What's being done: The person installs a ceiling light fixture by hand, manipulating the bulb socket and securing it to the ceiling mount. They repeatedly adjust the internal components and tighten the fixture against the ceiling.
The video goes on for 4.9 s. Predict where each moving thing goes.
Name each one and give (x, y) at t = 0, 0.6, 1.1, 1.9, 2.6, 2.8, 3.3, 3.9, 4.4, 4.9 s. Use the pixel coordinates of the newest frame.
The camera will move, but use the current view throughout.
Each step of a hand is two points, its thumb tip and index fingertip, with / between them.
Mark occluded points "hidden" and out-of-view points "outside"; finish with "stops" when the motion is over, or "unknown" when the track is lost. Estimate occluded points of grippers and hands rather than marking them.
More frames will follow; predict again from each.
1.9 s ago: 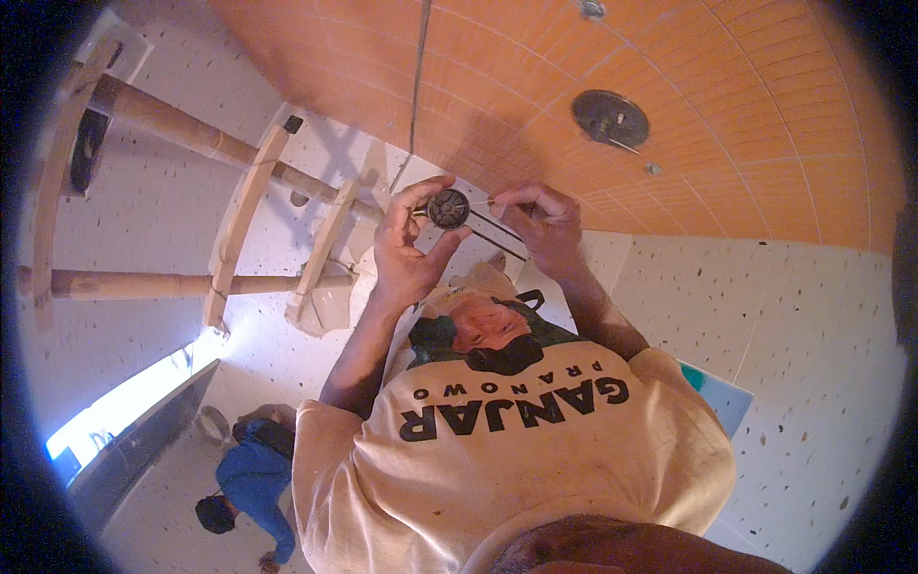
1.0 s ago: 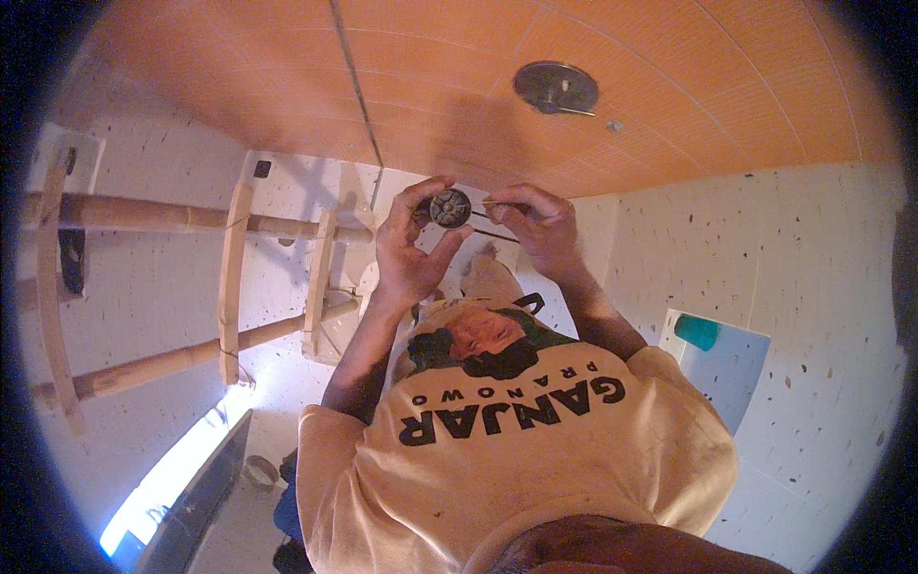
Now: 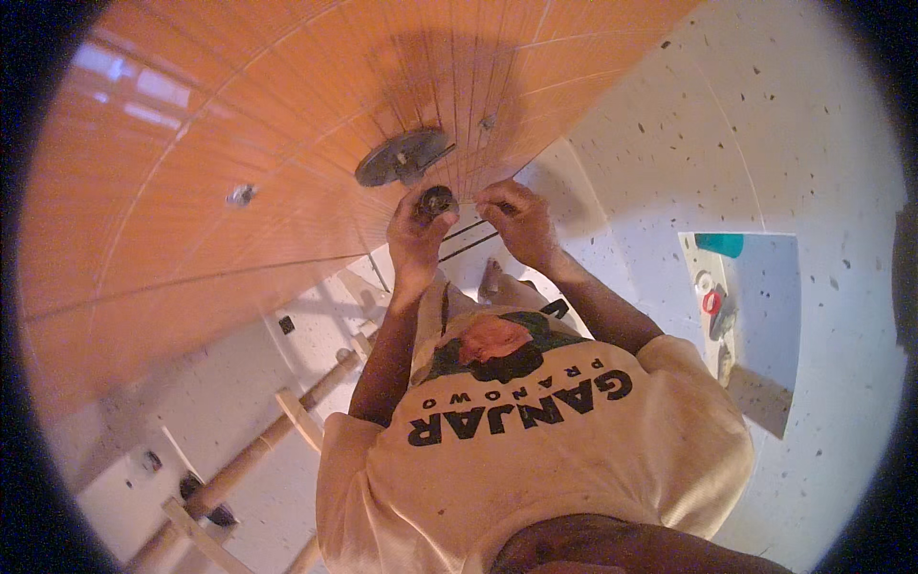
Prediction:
chrome faucet handle knob: (436, 201) (425, 181) (423, 179) (422, 165) (419, 164) (422, 163) (424, 164) (417, 165) stops
small metal hex key: (470, 202) (448, 191) (442, 184) (428, 166) hidden hidden hidden hidden hidden hidden
left hand: (455, 215)/(435, 186) (429, 194)/(432, 176) (420, 185)/(425, 171) (413, 172)/(421, 161) (412, 168)/(426, 163) (413, 165)/(427, 162) (417, 163)/(428, 161) (410, 163)/(426, 158) (404, 163)/(417, 158) (410, 167)/(419, 155)
right hand: (484, 206)/(484, 200) (464, 202)/(462, 196) (452, 193)/(451, 184) (434, 174)/(436, 168) (426, 168)/(431, 161) (425, 167)/(429, 160) (429, 163)/(428, 157) (422, 167)/(426, 162) stops

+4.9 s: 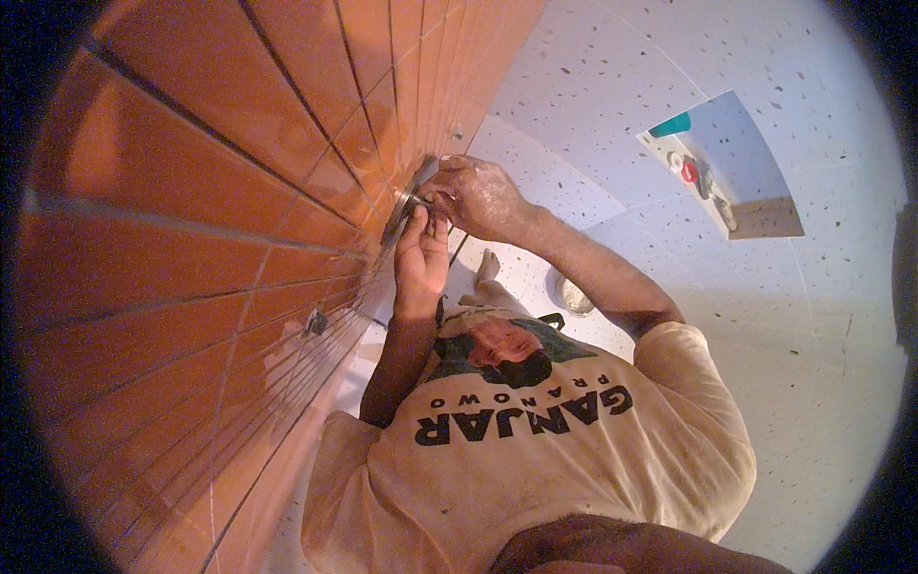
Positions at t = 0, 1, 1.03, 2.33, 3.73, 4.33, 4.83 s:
right hand: (437, 201)/(429, 192) (424, 195)/(425, 190) (423, 193)/(424, 189) (430, 189)/(451, 192) (441, 199)/(434, 173) (440, 204)/(455, 195) (446, 199)/(439, 188)

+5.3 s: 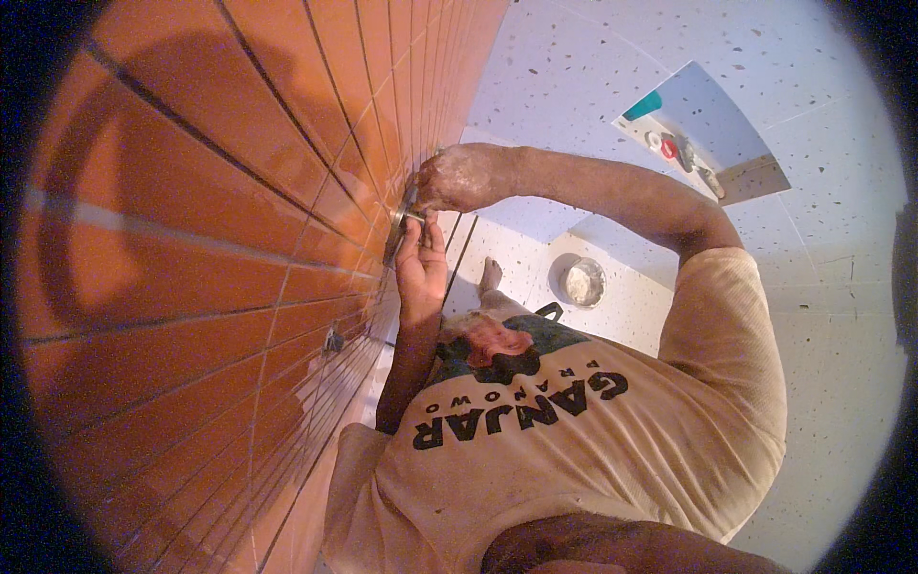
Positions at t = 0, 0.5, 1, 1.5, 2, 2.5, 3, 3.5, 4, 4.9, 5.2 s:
left hand: (412, 225)/(408, 211) (410, 227)/(410, 218) (406, 231)/(407, 213) (403, 223)/(402, 208) (402, 224)/(401, 204) (409, 217)/(413, 194) (409, 214)/(416, 195) (403, 211)/(411, 200) (398, 217)/(413, 208) (393, 229)/(407, 226) (395, 229)/(409, 224)
right hand: (436, 210)/(437, 202) (429, 219)/(431, 208) (411, 218)/(419, 210) (412, 215)/(412, 203) (405, 213)/(408, 205) (405, 204)/(414, 197) (407, 202)/(415, 197) (435, 167)/(435, 164) (445, 202)/(438, 202) (412, 234)/(421, 204) (416, 232)/(425, 198)

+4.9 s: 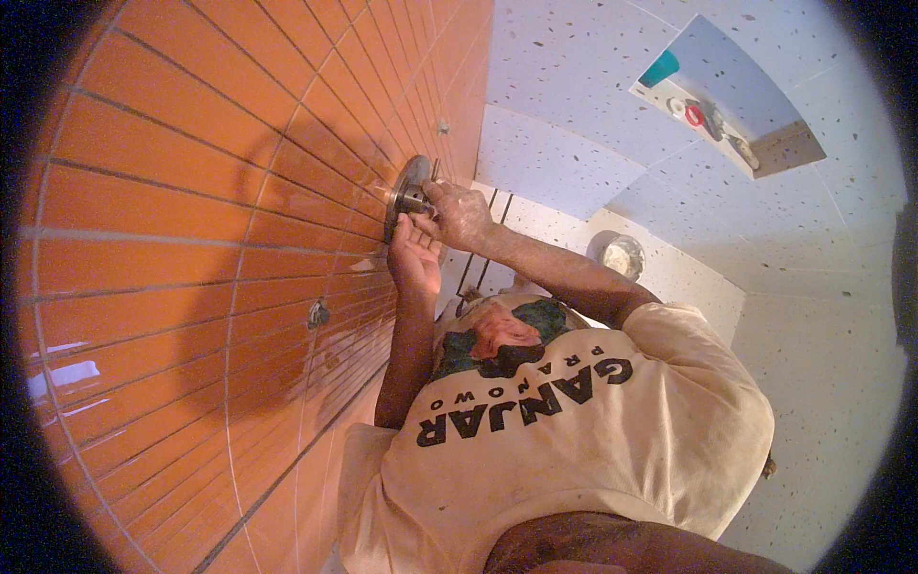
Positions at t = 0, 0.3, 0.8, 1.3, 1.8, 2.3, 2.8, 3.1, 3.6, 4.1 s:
left hand: (400, 216)/(414, 212) (401, 215)/(417, 210) (404, 232)/(419, 222) (417, 245)/(427, 239) (421, 243)/(434, 239) (409, 221)/(427, 217) (411, 207)/(430, 200) (405, 208)/(425, 204) stops
right hand: (419, 220)/(427, 188) (423, 217)/(431, 182) (430, 185)/(432, 219) (419, 196)/(437, 212) (429, 188)/(440, 209) (437, 183)/(439, 202) (435, 182)/(441, 202) (426, 207)/(434, 181) (427, 217)/(434, 184) (432, 217)/(437, 183)

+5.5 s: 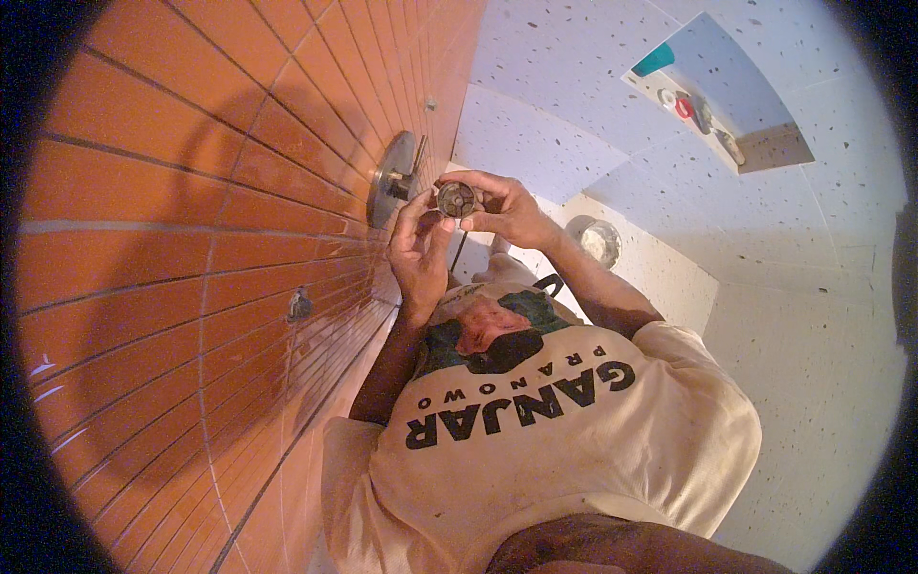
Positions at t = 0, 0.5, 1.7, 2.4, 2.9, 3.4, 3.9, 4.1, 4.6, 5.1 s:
small metal hex key: hidden hidden (501, 199) (493, 201) (491, 202) (482, 202) (486, 202) (488, 202) (486, 205) (484, 197)
left hand: (449, 220)/(433, 193) (457, 226)/(446, 190) (449, 220)/(446, 189) (480, 227)/(452, 185) (480, 229)/(451, 188) (469, 227)/(442, 186) (476, 229)/(452, 185) (475, 227)/(448, 185) (472, 230)/(449, 188) (467, 223)/(444, 181)
right hand: (461, 226)/(445, 182) (465, 234)/(445, 191) (508, 187)/(506, 178) (514, 195)/(513, 191) (514, 197)/(511, 195) (504, 201)/(500, 205) (503, 201)/(502, 200) (501, 201)/(503, 202) (501, 208)/(499, 211) (497, 203)/(496, 193)

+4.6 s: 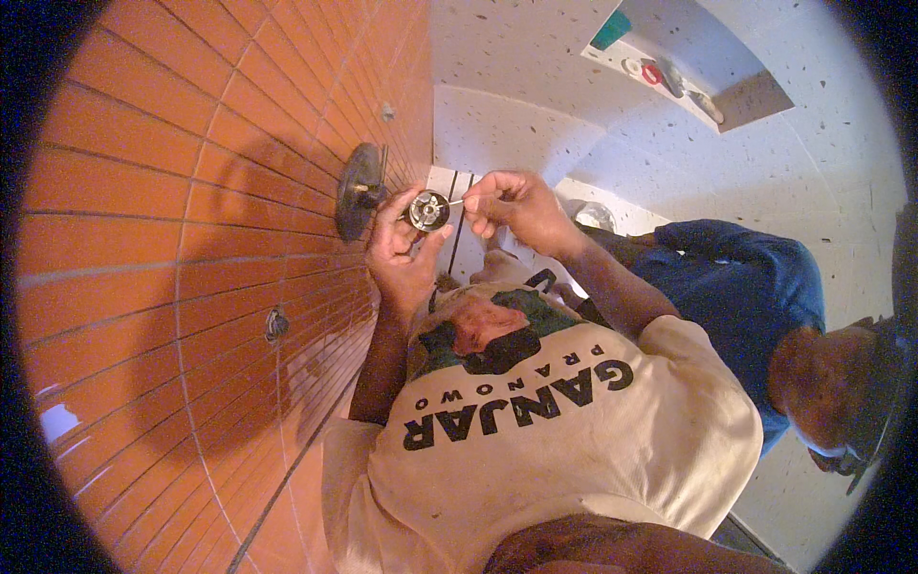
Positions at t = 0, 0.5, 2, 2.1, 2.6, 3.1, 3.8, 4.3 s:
chrome faucet handle knob: (427, 211) (424, 206) (430, 203) (430, 203) (428, 204) (418, 200) (414, 201) (404, 198)
small metal hex key: (456, 202) (453, 194) (461, 189) (460, 190) (461, 190) (450, 194) (450, 192) (461, 182)
left hand: (446, 230)/(417, 191) (439, 224)/(409, 185) (447, 221)/(416, 183) (447, 221)/(416, 183) (447, 220)/(413, 184) (439, 213)/(413, 185) (436, 211)/(412, 185) (408, 204)/(402, 189)
right hand: (471, 203)/(471, 206) (467, 198)/(465, 189) (476, 189)/(468, 185) (476, 189)/(469, 184) (473, 194)/(467, 188) (463, 193)/(464, 189) (460, 193)/(459, 188) (466, 186)/(468, 180)

